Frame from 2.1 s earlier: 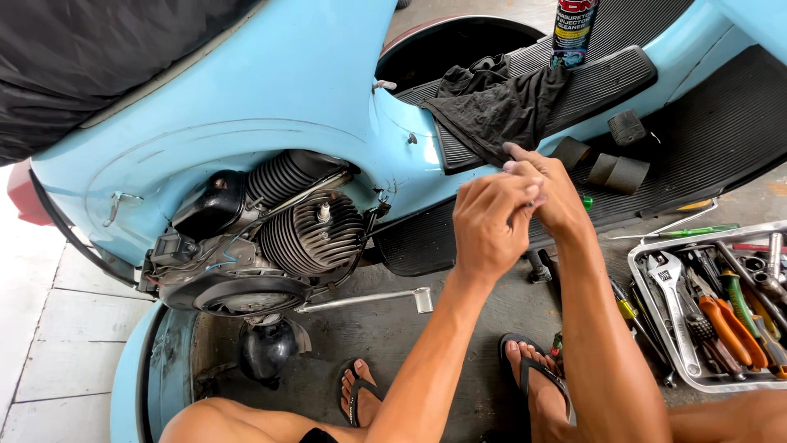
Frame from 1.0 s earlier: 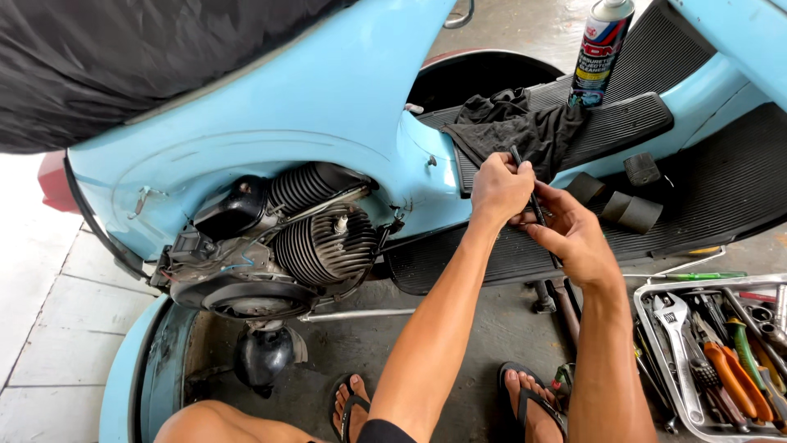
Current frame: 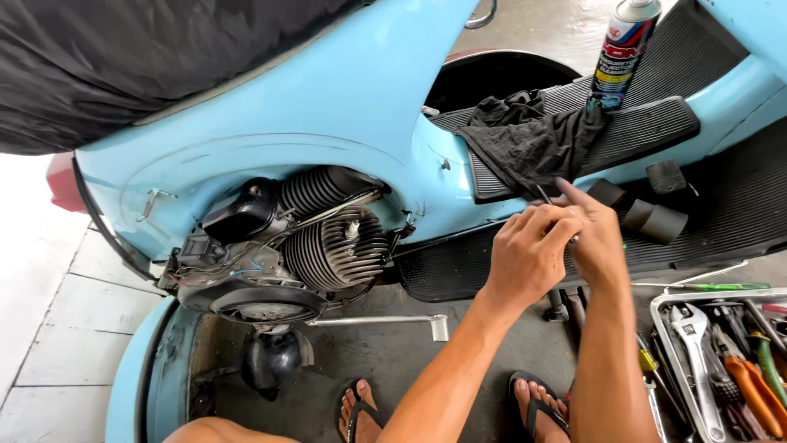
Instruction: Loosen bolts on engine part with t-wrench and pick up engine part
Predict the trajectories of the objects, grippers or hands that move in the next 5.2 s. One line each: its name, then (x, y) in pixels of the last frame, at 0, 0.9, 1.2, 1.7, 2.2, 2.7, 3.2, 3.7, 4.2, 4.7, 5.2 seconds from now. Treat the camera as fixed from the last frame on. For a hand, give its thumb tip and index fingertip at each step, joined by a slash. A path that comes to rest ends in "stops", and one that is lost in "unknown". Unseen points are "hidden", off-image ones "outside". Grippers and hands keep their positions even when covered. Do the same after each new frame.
black T-handle socket wrench: (546, 199) (518, 216) (514, 221) (497, 220) (483, 223) (487, 225) (486, 230) (485, 233) (489, 229) (483, 232) (478, 230)
left hand: (565, 223)/(578, 227) (498, 231)/(496, 224) (489, 231)/(494, 227) (478, 230)/(489, 225) (481, 228)/(477, 227) (479, 234)/(481, 225) (474, 246)/(474, 234) (470, 246)/(471, 244) (469, 243)/(473, 238) (460, 240)/(464, 238) (461, 245)/(462, 241)
right hand: (559, 207)/(554, 182) (536, 206)/(534, 177) (542, 201)/(534, 205) (541, 190)/(558, 211) (549, 212)/(541, 188) (570, 215)/(545, 199) (556, 207)/(551, 202) (584, 220)/(556, 220) (563, 210)/(556, 205) (561, 210)/(540, 197) (571, 214)/(544, 201)

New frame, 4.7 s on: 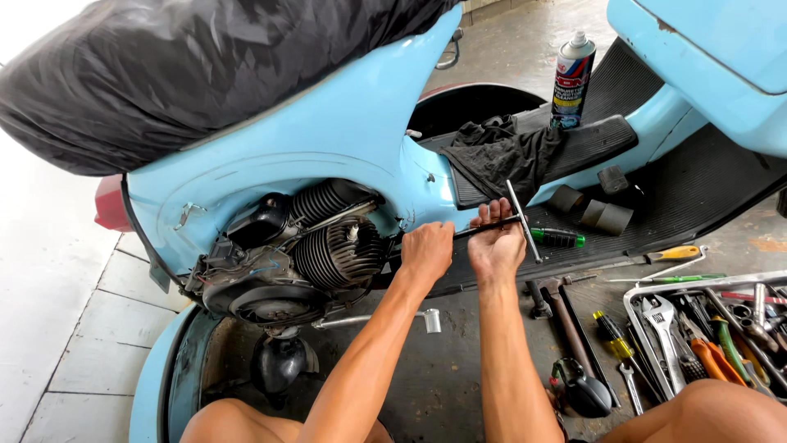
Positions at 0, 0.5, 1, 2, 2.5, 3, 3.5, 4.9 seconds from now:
left hand: (442, 241)/(444, 240) (442, 245)/(443, 242) (439, 242)/(443, 237) (431, 245)/(431, 252) (426, 247)/(427, 252) (426, 253)/(428, 246) (420, 251)/(424, 245) (411, 258)/(411, 253)
right hand: (523, 213)/(505, 203) (531, 216)/(508, 206) (493, 212)/(500, 219) (495, 213)/(485, 215) (487, 215)/(484, 221) (483, 222)/(484, 232) (484, 221)/(485, 234) (446, 235)/(449, 242)

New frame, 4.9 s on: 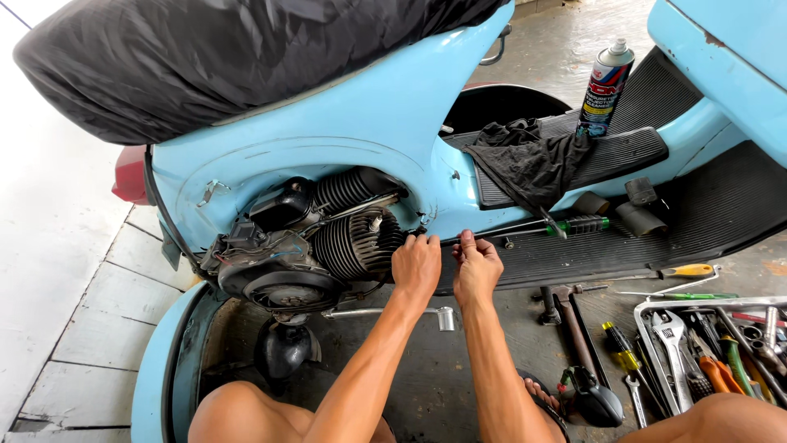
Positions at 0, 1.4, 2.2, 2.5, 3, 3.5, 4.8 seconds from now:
left hand: (430, 250)/(430, 245) (436, 247)/(435, 240) (447, 242)/(446, 238) (445, 243)/(445, 242) (442, 242)/(442, 244) (444, 242)/(443, 246) (455, 247)/(455, 240)
right hand: (467, 230)/(469, 237) (468, 228)/(463, 233) (477, 229)/(474, 225) (480, 224)/(477, 221) (482, 222)/(483, 227) (485, 227)/(484, 223) (503, 223)/(504, 214)

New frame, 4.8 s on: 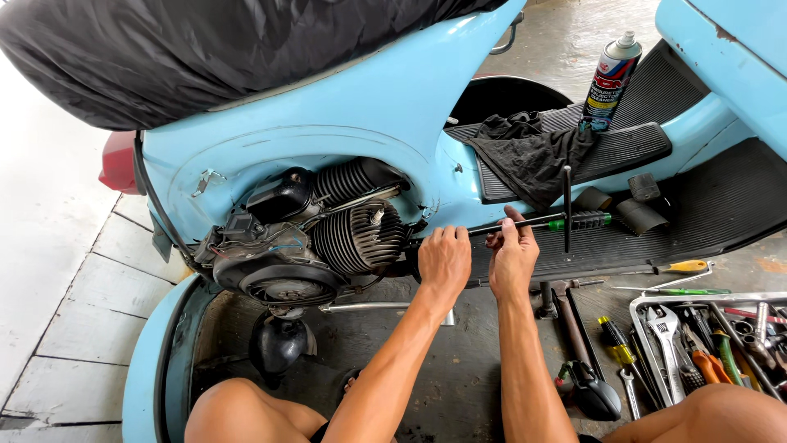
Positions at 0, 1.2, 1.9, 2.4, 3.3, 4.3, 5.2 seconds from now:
black T-handle socket wrench: (489, 229) (483, 228) (482, 227) (478, 228) (480, 227) (500, 226) (516, 216)
left hand: (459, 243)/(459, 237) (453, 235)/(451, 234) (458, 242)/(454, 242) (446, 230)/(445, 229) (409, 265)/(404, 259) (400, 252)/(404, 250) (395, 244)/(404, 242)
right hand: (509, 220)/(510, 211) (514, 217)/(515, 215) (513, 213)/(520, 210) (508, 215)/(518, 208) (513, 209)/(522, 198) (543, 208)/(551, 196) (564, 198)/(573, 183)

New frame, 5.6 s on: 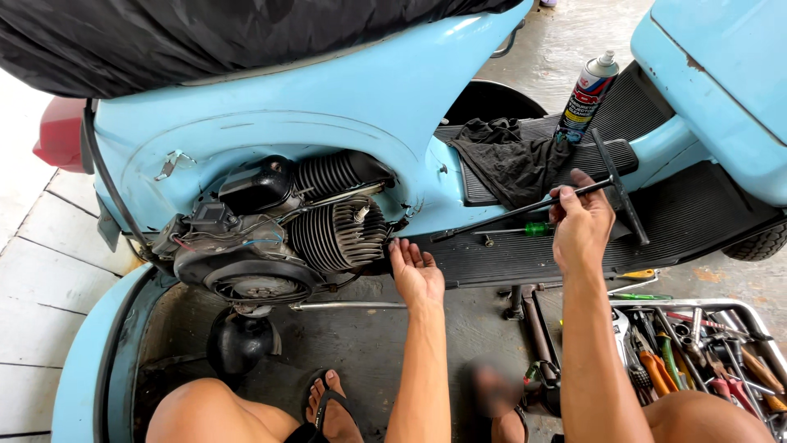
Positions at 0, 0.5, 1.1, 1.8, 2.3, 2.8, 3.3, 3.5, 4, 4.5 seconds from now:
black T-handle socket wrench: (523, 210) (563, 176) (608, 164) (609, 161) (613, 162) (612, 165) (495, 201) (469, 214) (464, 194) (461, 186)
long thin engine bolt: hidden (412, 244) (491, 257) (521, 251) (525, 247) (486, 256) stops
left hand: (390, 244)/(393, 242) (442, 243)/(443, 240) (517, 259)/(527, 263) (505, 266)/(509, 258) (511, 264)/(507, 255) (500, 247)/(504, 245) (424, 227)/(427, 219) (406, 226)/(410, 221) (408, 192)/(412, 195) (417, 181)/(420, 195)
right hand: (565, 188)/(574, 172) (613, 139)/(616, 121) (673, 128)/(678, 108) (666, 125)/(669, 107) (670, 127)/(672, 108) (672, 130)/(676, 113) (543, 179)/(547, 165) (516, 197)/(520, 185) (514, 182)/(518, 174) (509, 163)/(509, 164)

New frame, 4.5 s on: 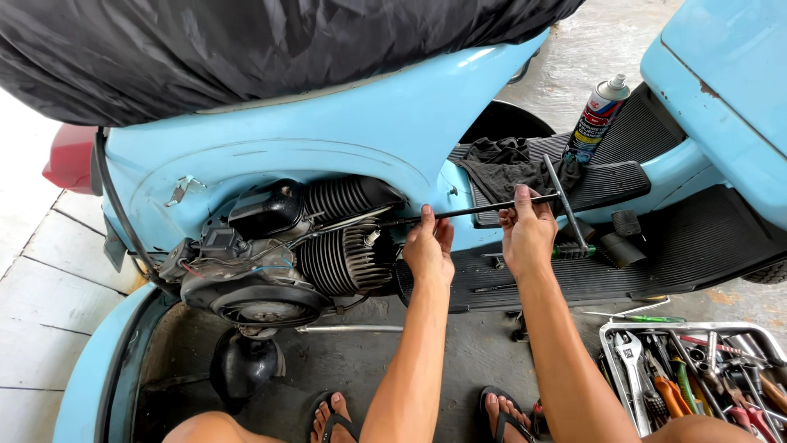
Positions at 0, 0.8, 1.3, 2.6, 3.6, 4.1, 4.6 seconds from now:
left hand: (427, 205)/(430, 219) (437, 199)/(446, 209) (447, 199)/(450, 203) (451, 197)/(453, 201) (455, 191)/(456, 199) (451, 202)/(449, 199) (449, 207)/(448, 200)

